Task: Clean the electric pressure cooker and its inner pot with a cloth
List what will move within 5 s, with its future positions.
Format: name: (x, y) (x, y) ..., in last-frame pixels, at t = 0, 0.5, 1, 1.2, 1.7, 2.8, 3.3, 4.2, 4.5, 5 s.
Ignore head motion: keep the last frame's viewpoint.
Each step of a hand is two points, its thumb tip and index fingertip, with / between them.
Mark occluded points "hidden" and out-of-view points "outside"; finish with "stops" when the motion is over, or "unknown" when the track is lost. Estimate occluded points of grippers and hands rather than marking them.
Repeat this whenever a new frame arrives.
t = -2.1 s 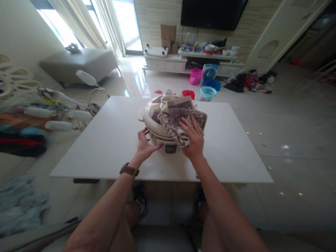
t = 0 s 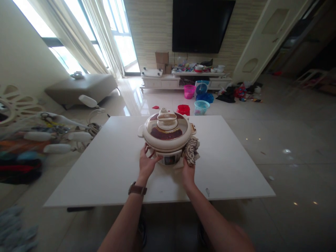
beige electric pressure cooker: (167, 137) (167, 136) (167, 136) (168, 136) (167, 135) (169, 134) (167, 133) (167, 132) (165, 131) (156, 131)
beige and brown patterned cloth: (191, 151) (189, 155) (179, 165) (178, 165) (189, 154) (194, 147) (195, 147) (195, 148) (195, 148) (198, 148)
left hand: (163, 155)/(148, 142) (162, 154)/(148, 141) (162, 154)/(149, 142) (162, 154)/(149, 142) (162, 154)/(149, 142) (159, 151)/(147, 141) (158, 149)/(147, 143) (178, 150)/(152, 146) (173, 151)/(148, 144) (150, 150)/(134, 147)
right hand: (184, 157)/(185, 154) (186, 156)/(185, 155) (179, 165)/(179, 163) (178, 165)/(178, 163) (187, 155)/(187, 154) (193, 149)/(194, 146) (195, 148)/(195, 146) (196, 149)/(196, 147) (196, 149)/(196, 146) (199, 149)/(199, 146)

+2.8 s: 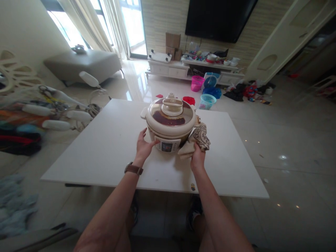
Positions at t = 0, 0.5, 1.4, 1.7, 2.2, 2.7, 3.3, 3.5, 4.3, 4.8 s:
beige electric pressure cooker: (171, 125) (169, 123) (169, 122) (167, 121) (158, 119) (158, 119) (154, 126) (152, 127) (172, 125) (177, 124)
left hand: (159, 141)/(147, 128) (158, 139)/(148, 131) (179, 142)/(152, 134) (173, 142)/(148, 132) (149, 138)/(133, 133) (176, 127)/(177, 131) (147, 141)/(149, 145) (118, 135)/(122, 137) (144, 128)/(148, 127) (149, 129)/(152, 127)
right hand: (194, 143)/(195, 140) (196, 142)/(197, 140) (197, 143)/(197, 141) (198, 143)/(198, 140) (200, 143)/(201, 141) (202, 144)/(202, 142) (196, 143)/(197, 141) (193, 144)/(194, 142) (195, 146)/(196, 143) (193, 146)/(194, 143)

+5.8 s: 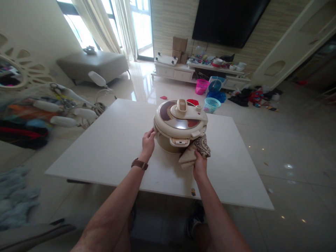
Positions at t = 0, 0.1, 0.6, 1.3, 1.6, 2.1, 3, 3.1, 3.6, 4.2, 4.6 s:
beige and brown patterned cloth: (195, 150) (195, 151) (195, 151) (194, 151) (194, 151) (194, 151) (193, 151) (193, 151) (187, 155) (179, 158) (176, 158)

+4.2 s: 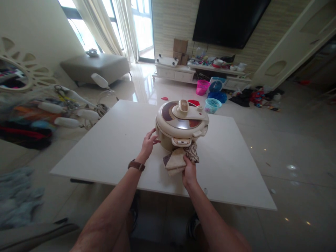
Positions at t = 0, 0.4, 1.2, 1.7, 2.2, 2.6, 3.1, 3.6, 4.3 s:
beige and brown patterned cloth: (181, 157) (178, 158) (169, 163) (137, 129) (165, 119) (169, 123) (176, 134) (162, 125) (176, 125)
right hand: (183, 156)/(185, 153) (181, 156)/(183, 153) (182, 155)/(181, 154) (190, 151)/(186, 152) (196, 151)/(191, 151) (202, 145)/(202, 137) (195, 146)/(200, 135) (195, 147)/(198, 134) (193, 145)/(196, 134)

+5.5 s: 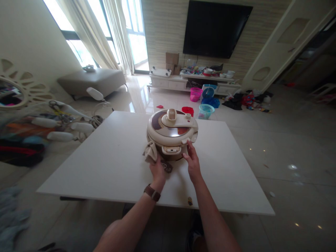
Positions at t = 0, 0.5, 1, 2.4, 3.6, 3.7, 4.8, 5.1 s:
beige and brown patterned cloth: (154, 155) (157, 157) (156, 156) (155, 158) (173, 164) (172, 163) (152, 153) (150, 149)
left hand: (158, 154)/(157, 153) (163, 157)/(160, 154) (161, 156)/(159, 153) (158, 156)/(158, 154) (181, 166)/(180, 164) (180, 165)/(179, 164) (157, 153)/(156, 151) (158, 150)/(154, 144)

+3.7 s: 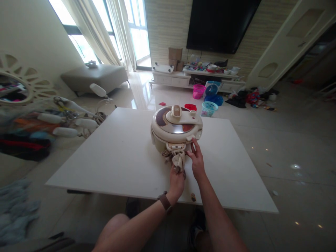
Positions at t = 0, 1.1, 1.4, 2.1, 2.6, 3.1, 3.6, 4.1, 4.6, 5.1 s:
beige and brown patterned cloth: (176, 160) (155, 150) (154, 145) (156, 119) (184, 131) (188, 135) (176, 159) (196, 153) (196, 131) (192, 126)
left hand: (184, 162)/(183, 161) (161, 150)/(160, 148) (163, 147)/(158, 141) (167, 126)/(169, 118) (192, 139)/(196, 127) (194, 139)/(199, 132) (168, 151)/(174, 150) (160, 149)/(162, 149) (170, 151)/(169, 146) (169, 154)/(170, 147)
right hand: (187, 151)/(192, 138) (187, 151)/(192, 138) (187, 151)/(192, 138) (186, 149)/(191, 137) (188, 148)/(191, 138) (197, 146)/(196, 142) (190, 156)/(183, 154) (209, 155)/(200, 151) (192, 141)/(194, 133) (186, 136)/(184, 123)

